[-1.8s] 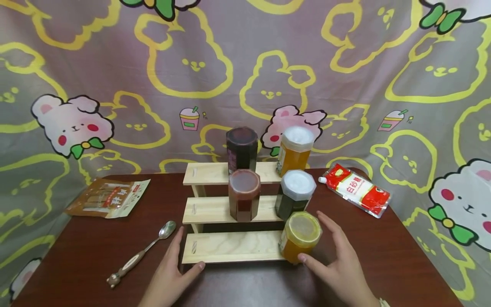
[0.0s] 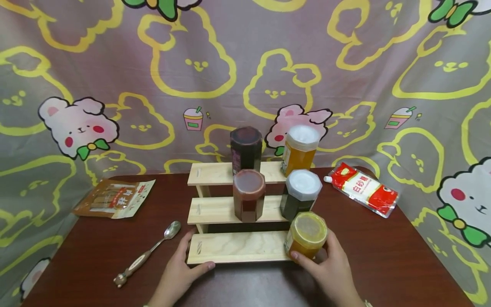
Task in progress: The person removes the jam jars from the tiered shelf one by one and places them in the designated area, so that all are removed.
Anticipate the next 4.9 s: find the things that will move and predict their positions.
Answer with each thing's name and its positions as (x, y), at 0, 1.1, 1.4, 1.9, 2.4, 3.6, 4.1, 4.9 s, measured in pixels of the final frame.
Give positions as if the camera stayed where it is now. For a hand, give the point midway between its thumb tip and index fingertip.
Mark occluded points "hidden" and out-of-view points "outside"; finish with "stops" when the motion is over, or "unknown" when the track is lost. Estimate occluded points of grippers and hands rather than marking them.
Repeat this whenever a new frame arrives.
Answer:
yellow jam jar with yellowish lid: (306, 237) (308, 236) (312, 234) (321, 233) (333, 232) (360, 229) (365, 221) (367, 211)
right hand: (303, 238) (304, 240) (308, 238) (319, 236) (331, 233) (359, 228) (364, 220) (367, 207)

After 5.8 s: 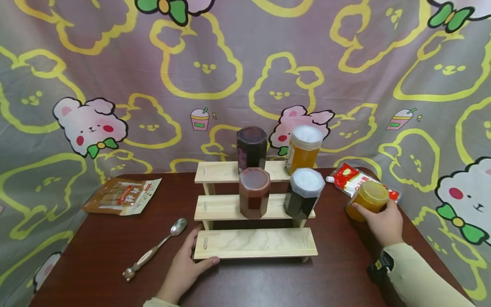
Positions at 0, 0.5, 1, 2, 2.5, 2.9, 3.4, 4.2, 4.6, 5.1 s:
yellow jam jar with yellowish lid: (367, 202) (368, 203) (370, 205) (358, 214) stops
right hand: (370, 201) (370, 202) (371, 198) (366, 181) (352, 170) (340, 162) (324, 153) (302, 150) (300, 149) (306, 148)

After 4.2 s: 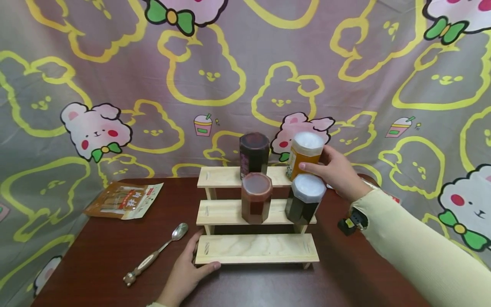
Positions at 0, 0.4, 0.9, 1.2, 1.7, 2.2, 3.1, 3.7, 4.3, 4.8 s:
orange jam jar with white lid: (305, 154) (306, 155) (313, 155) (317, 155) (323, 157) (329, 159) (341, 169) (341, 179) (337, 189) (334, 195)
right hand: (304, 155) (301, 155) (308, 154) (312, 154) (317, 154) (324, 157) (338, 166) (338, 176) (335, 187) (332, 193)

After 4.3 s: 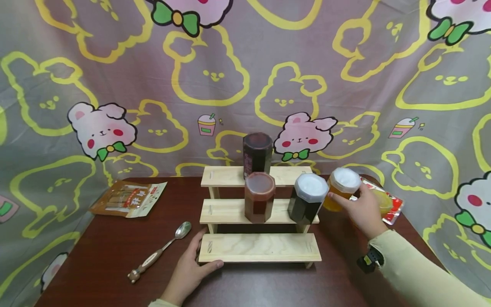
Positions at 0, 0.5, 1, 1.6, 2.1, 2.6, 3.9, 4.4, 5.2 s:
orange jam jar with white lid: (340, 189) (336, 195) (335, 199) (335, 200) (334, 201) (334, 202) (332, 206) stops
right hand: (337, 187) (334, 193) (333, 198) (333, 198) (333, 200) (333, 201) (344, 162) (322, 147) (273, 139)

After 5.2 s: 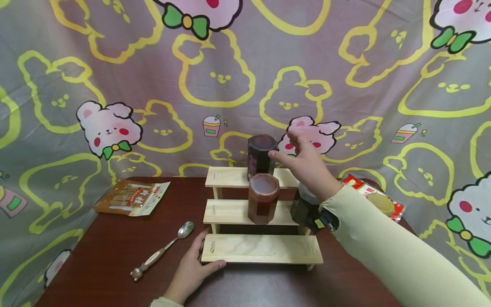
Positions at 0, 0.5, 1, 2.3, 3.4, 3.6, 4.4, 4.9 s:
dark purple jam jar: (262, 155) (263, 155) (266, 155) (318, 147) (355, 166) (359, 171) (368, 196) (373, 210)
right hand: (278, 141) (259, 144) (261, 145) (318, 127) (358, 146) (364, 151) (370, 180) (376, 195)

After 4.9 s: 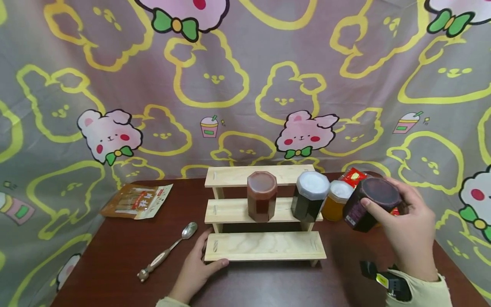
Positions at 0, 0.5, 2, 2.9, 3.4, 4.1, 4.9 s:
dark purple jam jar: (371, 204) (379, 210) (395, 229) stops
right hand: (375, 188) (382, 195) (401, 219) (410, 209) (388, 194) (340, 199) (310, 202)

